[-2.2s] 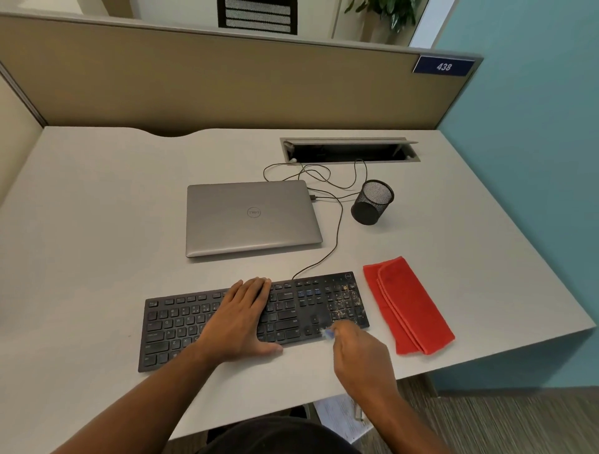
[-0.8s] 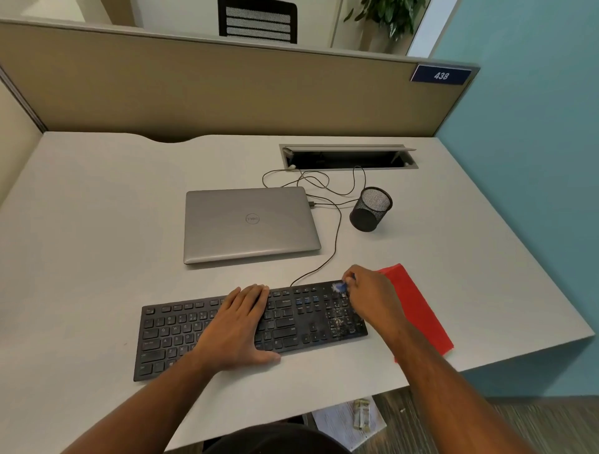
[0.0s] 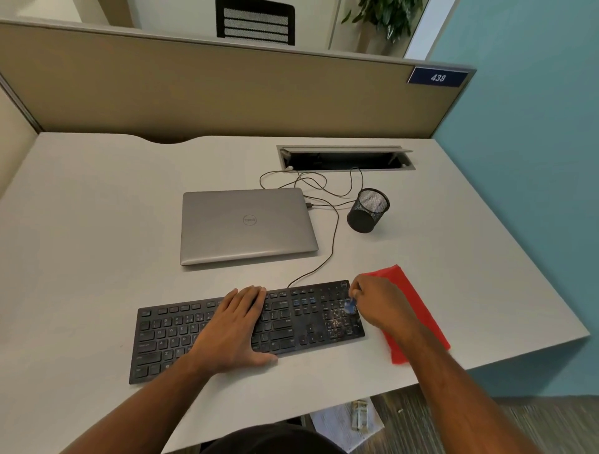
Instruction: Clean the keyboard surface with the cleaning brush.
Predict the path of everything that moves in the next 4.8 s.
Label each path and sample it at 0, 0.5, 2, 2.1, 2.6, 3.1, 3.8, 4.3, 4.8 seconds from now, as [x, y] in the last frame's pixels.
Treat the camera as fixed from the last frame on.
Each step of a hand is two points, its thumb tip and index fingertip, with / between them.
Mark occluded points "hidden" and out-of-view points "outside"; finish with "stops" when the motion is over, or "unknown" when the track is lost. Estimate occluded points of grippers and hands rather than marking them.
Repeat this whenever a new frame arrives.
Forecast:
small blue cleaning brush: [352, 303] [327, 298] [354, 286] [360, 288] [358, 287] [356, 299] [338, 296] [348, 295] [352, 308]
right hand: [354, 293]/[354, 294] [342, 294]/[330, 294] [364, 287]/[358, 283] [362, 283]/[362, 281] [368, 293]/[362, 285] [363, 294]/[360, 292] [348, 293]/[339, 293] [359, 298]/[349, 297] [356, 299]/[354, 302]

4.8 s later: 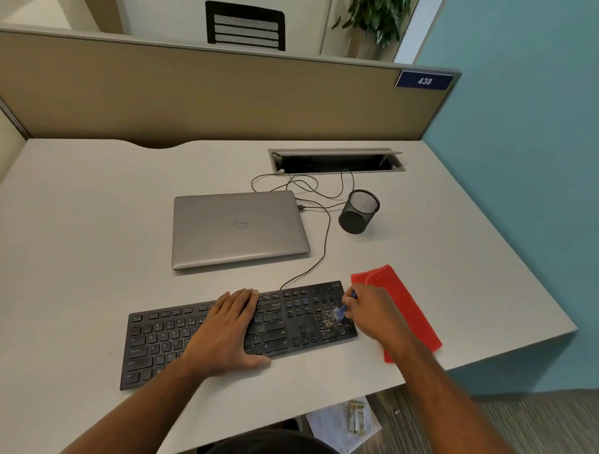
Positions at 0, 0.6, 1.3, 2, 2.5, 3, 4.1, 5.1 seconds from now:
small blue cleaning brush: [344, 308] [345, 294] [337, 300] [330, 302] [324, 301] [334, 309] [348, 296] [344, 316]
right hand: [347, 299]/[346, 302] [350, 296]/[348, 295] [344, 294]/[338, 297] [340, 297]/[332, 299] [337, 303]/[326, 302] [352, 308]/[337, 303] [362, 297]/[353, 294] [351, 307]/[347, 309]

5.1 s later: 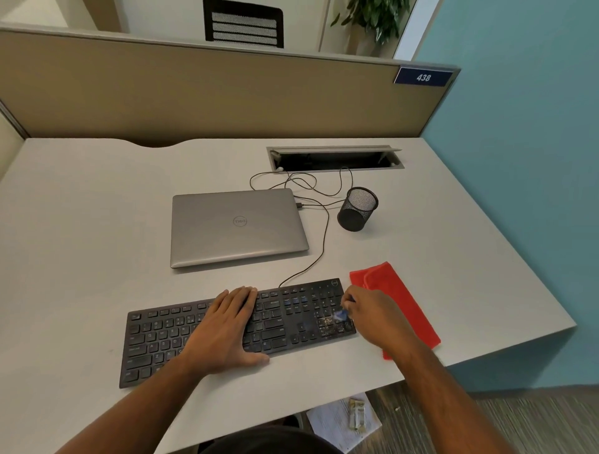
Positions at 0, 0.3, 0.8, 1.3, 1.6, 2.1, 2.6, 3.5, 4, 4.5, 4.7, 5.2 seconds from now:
small blue cleaning brush: [343, 314] [335, 309] [338, 318] [315, 305] [319, 321] [324, 298] [325, 307] [324, 315] [324, 316] [325, 318] [356, 307] [344, 296]
right hand: [349, 305]/[345, 306] [342, 304]/[341, 309] [341, 309]/[340, 310] [334, 315]/[314, 299] [343, 320]/[320, 312] [343, 305]/[327, 299] [341, 315]/[325, 304] [326, 317]/[317, 313] [326, 318]/[317, 316] [329, 317]/[321, 318] [355, 305]/[350, 304] [346, 296]/[341, 295]

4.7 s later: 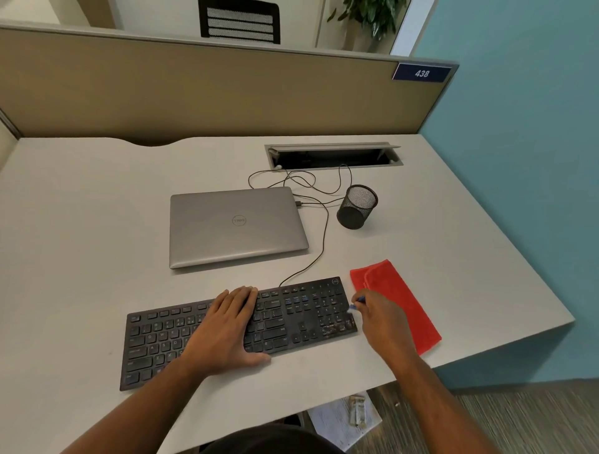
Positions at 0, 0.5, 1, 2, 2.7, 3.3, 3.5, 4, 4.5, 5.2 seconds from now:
small blue cleaning brush: [357, 305] [345, 295] [339, 305] [347, 299] [342, 310] [344, 322] [346, 312] [342, 323] [340, 325] [355, 308]
right hand: [356, 304]/[351, 303] [347, 295]/[342, 294] [340, 300]/[338, 308] [349, 300]/[342, 302] [345, 310]/[337, 305] [347, 318]/[341, 322] [348, 314]/[339, 311] [350, 326]/[337, 320] [349, 326]/[338, 322] [357, 309]/[349, 304]

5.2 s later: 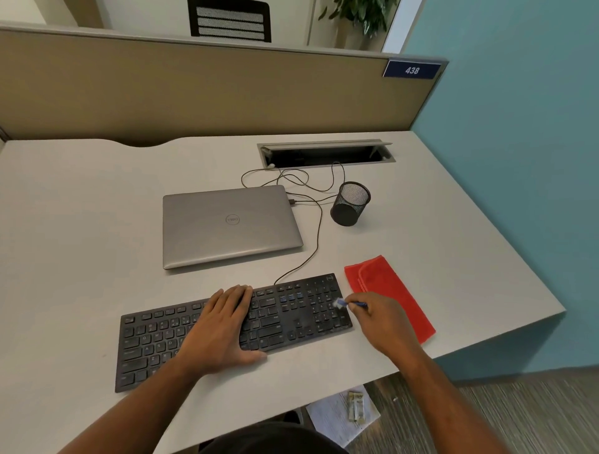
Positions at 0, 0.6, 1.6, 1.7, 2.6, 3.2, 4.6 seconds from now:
small blue cleaning brush: [349, 303] [346, 316] [326, 339] [348, 332] [343, 328] [356, 319] [362, 314]
right hand: [351, 305]/[343, 300] [347, 314]/[341, 314] [330, 340]/[320, 333] [353, 333]/[342, 328] [345, 325]/[344, 336] [358, 317]/[353, 327] [361, 314]/[352, 315]

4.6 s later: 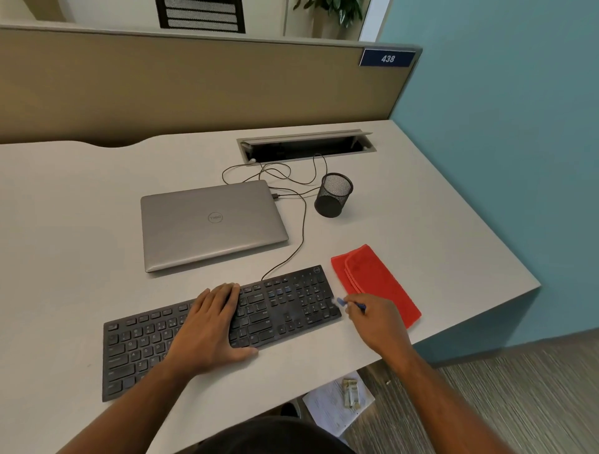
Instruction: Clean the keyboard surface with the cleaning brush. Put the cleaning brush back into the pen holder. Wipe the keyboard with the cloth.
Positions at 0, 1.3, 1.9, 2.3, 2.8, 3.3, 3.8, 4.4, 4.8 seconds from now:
small blue cleaning brush: [349, 303] [317, 312] [327, 245] [316, 223] [314, 218] [316, 229] stops
red cloth: [376, 284] [376, 284] [376, 284] [376, 284] [376, 284] [374, 277] [330, 271] [299, 276] [254, 293]
left hand: [262, 350]/[239, 286] [262, 349]/[239, 287] [262, 350]/[238, 287] [264, 350]/[238, 285] [263, 349]/[237, 289] [264, 350]/[239, 289] [257, 359]/[231, 290] [250, 358]/[225, 293] [250, 357]/[225, 294]
right hand: [349, 304]/[340, 305] [317, 311]/[310, 313] [327, 244]/[324, 238] [315, 233]/[317, 217] [317, 245]/[315, 217] [351, 288]/[368, 264] [339, 281]/[336, 271] [315, 287]/[308, 271] [265, 311]/[260, 282]

